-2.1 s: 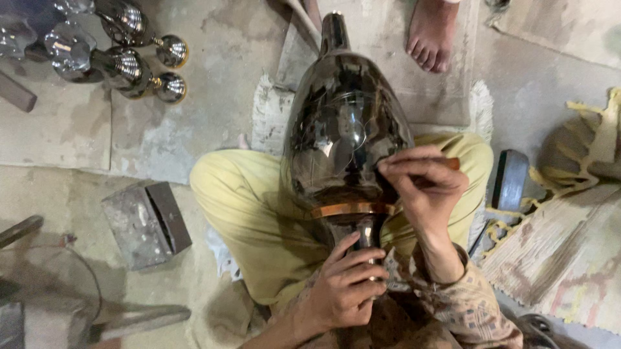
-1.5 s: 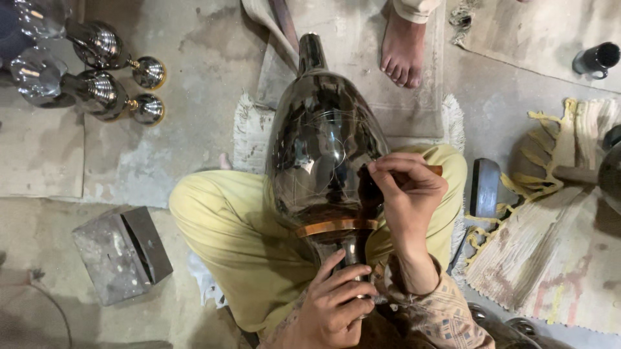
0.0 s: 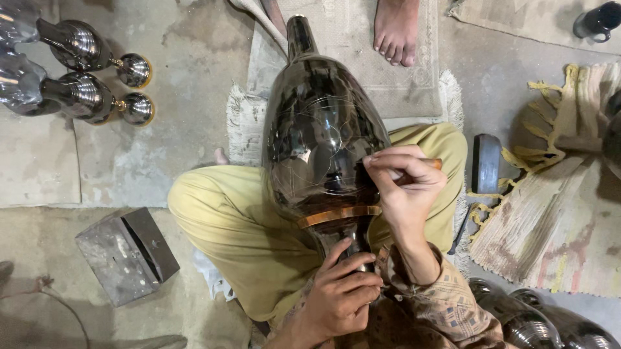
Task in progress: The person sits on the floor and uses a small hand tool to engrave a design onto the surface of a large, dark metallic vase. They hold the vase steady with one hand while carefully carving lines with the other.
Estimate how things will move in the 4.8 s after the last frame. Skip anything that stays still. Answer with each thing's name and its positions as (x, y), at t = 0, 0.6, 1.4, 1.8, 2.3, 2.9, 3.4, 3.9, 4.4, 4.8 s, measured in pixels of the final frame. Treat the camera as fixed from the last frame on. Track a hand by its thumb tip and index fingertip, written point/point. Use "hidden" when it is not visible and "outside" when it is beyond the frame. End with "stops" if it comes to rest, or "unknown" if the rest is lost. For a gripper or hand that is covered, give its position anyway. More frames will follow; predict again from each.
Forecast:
small engraving tool with orange handle: (406, 163) (405, 167) (402, 184) (398, 192) (395, 196) (372, 137) (371, 137) (371, 137) (372, 137) (376, 142)
left hand: (375, 287)/(374, 294) (367, 290)/(372, 294) (366, 291)/(373, 293) (367, 288)/(372, 292) (364, 291)/(371, 292) (367, 289)/(370, 298) (367, 288)/(370, 298) (368, 287)/(373, 297) (365, 292)/(371, 296) (359, 293)/(369, 295)
right hand: (372, 163)/(374, 163) (370, 164)/(375, 163) (366, 180)/(370, 182) (361, 187)/(366, 191) (358, 191)/(363, 195) (346, 152)/(344, 148) (342, 153)/(342, 150) (342, 151)/(341, 149) (344, 153)/(341, 148) (346, 159)/(346, 157)

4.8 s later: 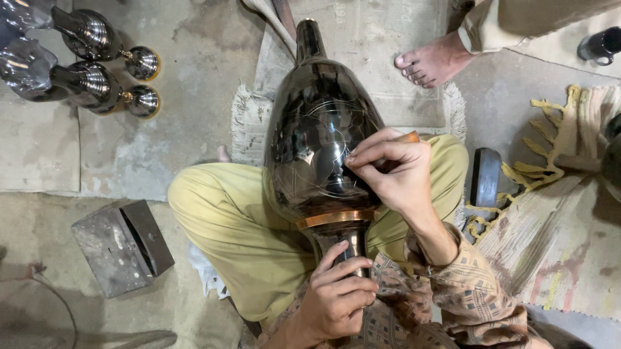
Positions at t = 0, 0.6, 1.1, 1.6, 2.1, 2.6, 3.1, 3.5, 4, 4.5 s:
small engraving tool with orange handle: (384, 147) (388, 154) (392, 162) (396, 165) (404, 158) (409, 156) (409, 161) (409, 161) (410, 161) (408, 170)
left hand: (358, 297)/(368, 299) (359, 296)/(368, 299) (359, 295)/(368, 299) (360, 295)/(367, 300) (366, 293)/(371, 297) (370, 293)/(372, 297) (366, 293)/(372, 298) (369, 297)/(373, 297) stops
right hand: (353, 163)/(353, 160) (356, 169)/(358, 168) (361, 174)/(363, 177) (370, 181)/(366, 182) (370, 160)/(374, 157) (374, 155)/(379, 152) (374, 163)/(377, 161) (374, 162)/(379, 160) (375, 158)/(379, 157) (373, 171)/(375, 170)

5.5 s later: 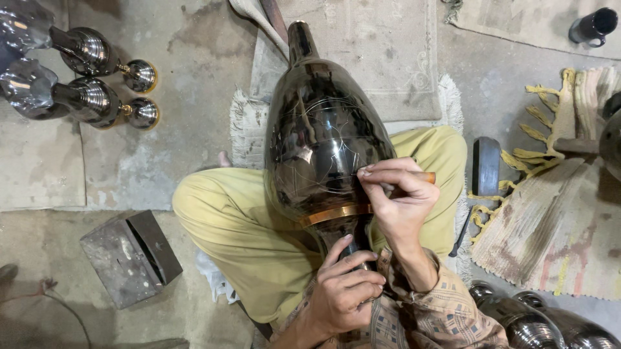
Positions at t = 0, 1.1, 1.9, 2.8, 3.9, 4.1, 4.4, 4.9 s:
small engraving tool with orange handle: (399, 175) (448, 186) (398, 162) (376, 134) (363, 135) (364, 135) (364, 136) (369, 142)
left hand: (370, 294)/(374, 291) (331, 277)/(331, 254) (326, 278)/(365, 265) (335, 273)/(364, 259) (345, 274)/(353, 251) stops
right hand: (364, 176)/(368, 177) (419, 184)/(427, 182) (367, 174)/(370, 172) (346, 148)/(347, 143) (338, 150)/(333, 144) (339, 151)/(334, 145) (337, 153)/(334, 148) (343, 160)/(340, 158)

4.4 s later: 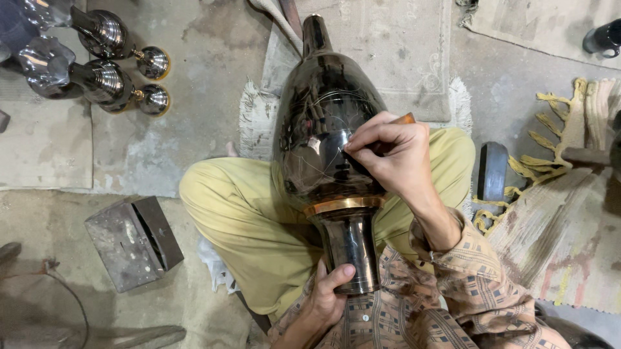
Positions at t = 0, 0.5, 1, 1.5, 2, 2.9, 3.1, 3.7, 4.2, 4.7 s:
small engraving tool with orange handle: (380, 132) (385, 138) (390, 146) (395, 156) (402, 157) (416, 148) (416, 150) (417, 150) (416, 155) (413, 161)
right hand: (353, 148)/(350, 143) (358, 156)/(355, 153) (362, 161)/(362, 162) (370, 171)/(368, 175) (370, 167)/(373, 169) (380, 147)/(386, 144) (379, 150)/(383, 147) (382, 148)/(386, 145) (381, 153)/(383, 152) (378, 158)/(382, 158)

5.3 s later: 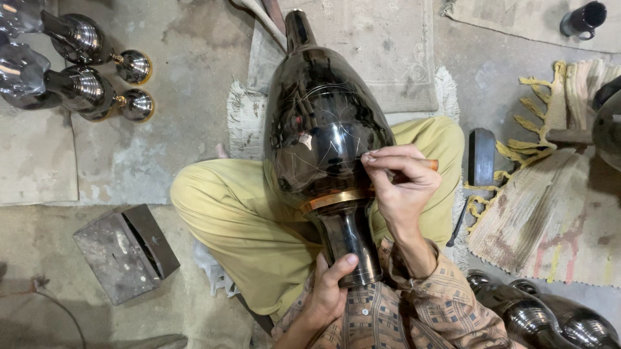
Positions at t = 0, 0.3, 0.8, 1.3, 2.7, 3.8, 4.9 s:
small engraving tool with orange handle: (403, 162) (402, 164) (403, 167) (399, 178) (379, 122) (384, 134) (392, 147)
right hand: (366, 160)/(370, 160) (365, 160)/(371, 162) (366, 163)/(372, 163) (362, 172)/(368, 176) (352, 138)/(347, 133) (354, 152)/(355, 149) (365, 161)/(363, 162)

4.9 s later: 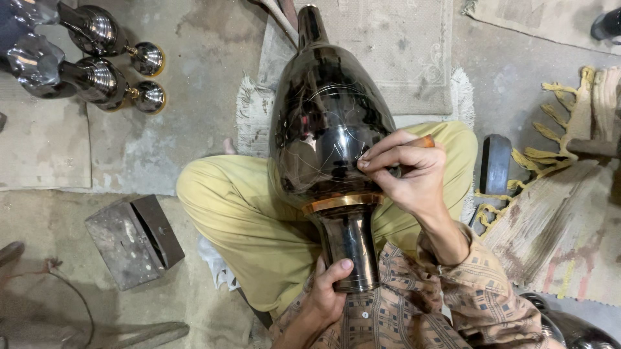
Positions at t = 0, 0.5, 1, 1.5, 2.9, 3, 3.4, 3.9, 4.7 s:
small engraving tool with orange handle: (398, 151) (412, 138) (412, 140) (411, 144) (411, 155) (411, 156) (411, 156) (411, 161) (407, 167)
right hand: (369, 165)/(368, 165) (376, 140)/(381, 136) (375, 141)/(378, 138) (377, 144)/(378, 141) (376, 154)/(377, 154) (376, 156)/(377, 156) (377, 153)/(378, 153) (374, 157)/(378, 159) (370, 165)/(373, 166)

